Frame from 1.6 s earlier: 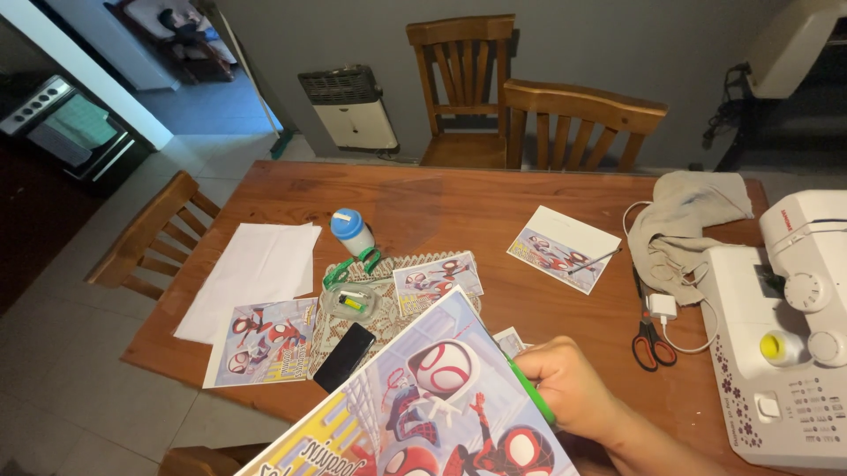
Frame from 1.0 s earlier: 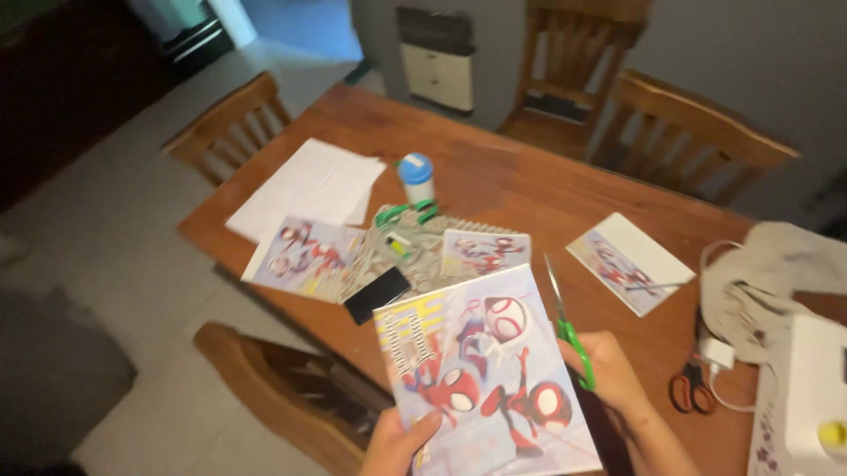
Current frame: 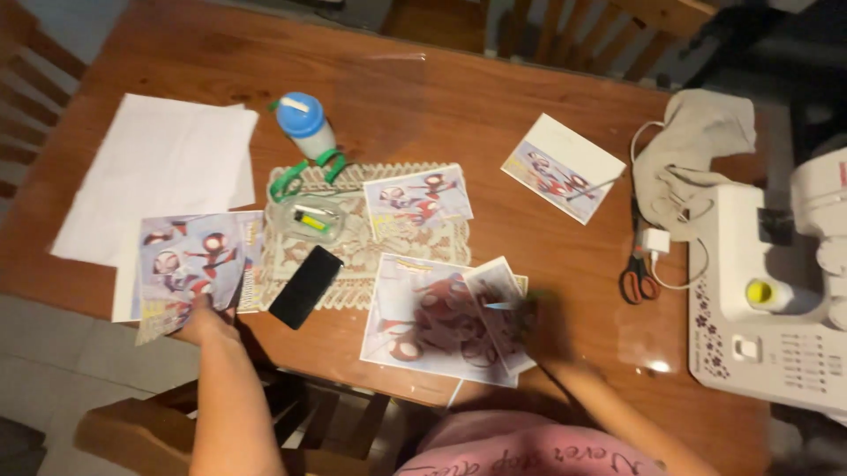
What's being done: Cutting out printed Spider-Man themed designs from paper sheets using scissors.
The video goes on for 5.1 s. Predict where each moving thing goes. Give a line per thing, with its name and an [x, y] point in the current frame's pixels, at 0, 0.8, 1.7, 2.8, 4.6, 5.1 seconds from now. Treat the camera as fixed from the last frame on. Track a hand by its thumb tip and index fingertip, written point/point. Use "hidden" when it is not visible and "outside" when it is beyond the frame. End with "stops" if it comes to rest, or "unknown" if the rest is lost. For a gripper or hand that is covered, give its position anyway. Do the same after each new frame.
green-handled scissors: [516, 307] [482, 307] [528, 334] [626, 196] [580, 308] [505, 291]
small Spider-Man print: [500, 315] [504, 308] [514, 318] [587, 184] stops
thin white paper offcut strip: [454, 394] hidden [416, 385] [411, 386] [341, 410] hidden
left hand: [201, 285]/[167, 310] [474, 359]/[466, 347] [477, 352]/[477, 351] [466, 364]/[477, 356] [295, 456]/[268, 448] [287, 445]/[261, 421]
right hand: [522, 323]/[534, 300] [486, 323]/[493, 311] [530, 363]/[545, 340] [621, 212]/[640, 205] [580, 326]/[599, 311] [518, 300]/[528, 283]

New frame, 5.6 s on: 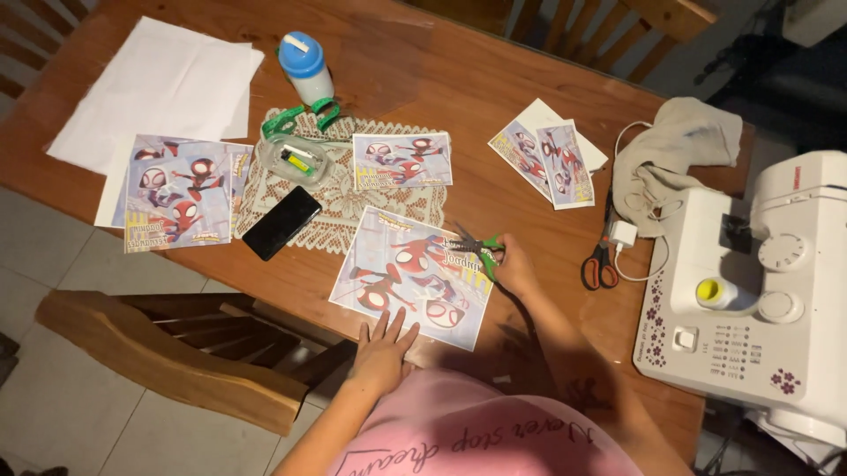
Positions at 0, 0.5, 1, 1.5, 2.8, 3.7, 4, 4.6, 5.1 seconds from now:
green-handled scissors: [478, 247] [488, 247] [540, 257] [521, 222] [544, 246] [518, 284] [507, 283] [494, 285] [492, 286]
large white-bordered Spider-Man print: [413, 276] [417, 282] [404, 236] [399, 251] [409, 261] [398, 249] [391, 269] [386, 282] [386, 281]
left hand: [412, 366]/[416, 325] [412, 354]/[402, 312] [358, 285]/[362, 281] [323, 284]/[329, 278] unknown
right hand: [480, 265]/[492, 249] [489, 260]/[486, 251] [504, 270]/[508, 265] [482, 243]/[482, 229] [501, 254]/[504, 245] [478, 282]/[477, 273] [473, 291]/[473, 286] [468, 299]/[468, 297] [466, 299]/[468, 298]

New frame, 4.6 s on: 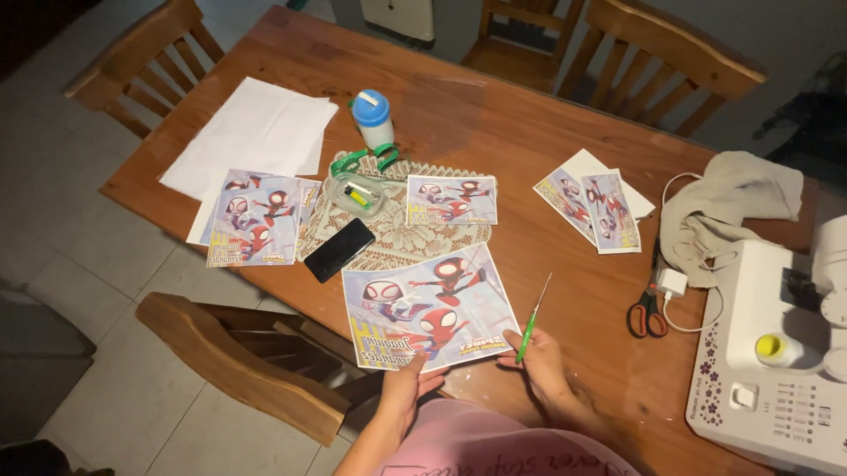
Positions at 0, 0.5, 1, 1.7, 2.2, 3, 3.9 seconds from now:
green-handled scissors: [532, 321] [530, 322] [529, 323] [534, 320] [512, 309] [493, 367] [478, 353]
large white-bordered Spider-Man print: [427, 309] [427, 308] [427, 311] [418, 302] [306, 288] [174, 325] [204, 307]
left hand: [424, 349]/[420, 340] [422, 350]/[416, 341] [421, 350]/[413, 341] [415, 344]/[407, 335] [387, 322]/[396, 316] [306, 367]/[272, 344] [318, 364]/[288, 347]
right hand: [506, 332]/[506, 332] [504, 333]/[506, 333] [503, 334]/[504, 333] [504, 328]/[507, 329] [488, 322]/[495, 314] [471, 404]/[483, 384] [460, 392]/[479, 383]

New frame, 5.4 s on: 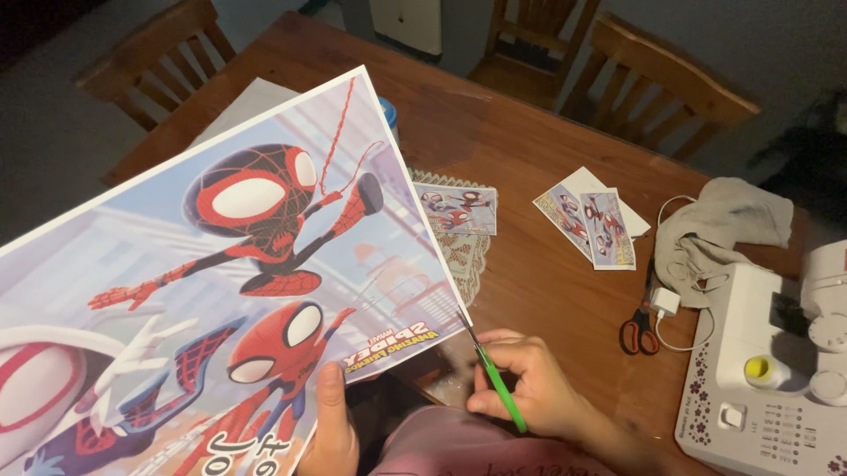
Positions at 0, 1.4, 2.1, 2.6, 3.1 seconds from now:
right hand: [470, 406]/[487, 396] [468, 403]/[489, 394] [462, 389]/[494, 393] [455, 378]/[497, 391] [457, 367]/[503, 384]

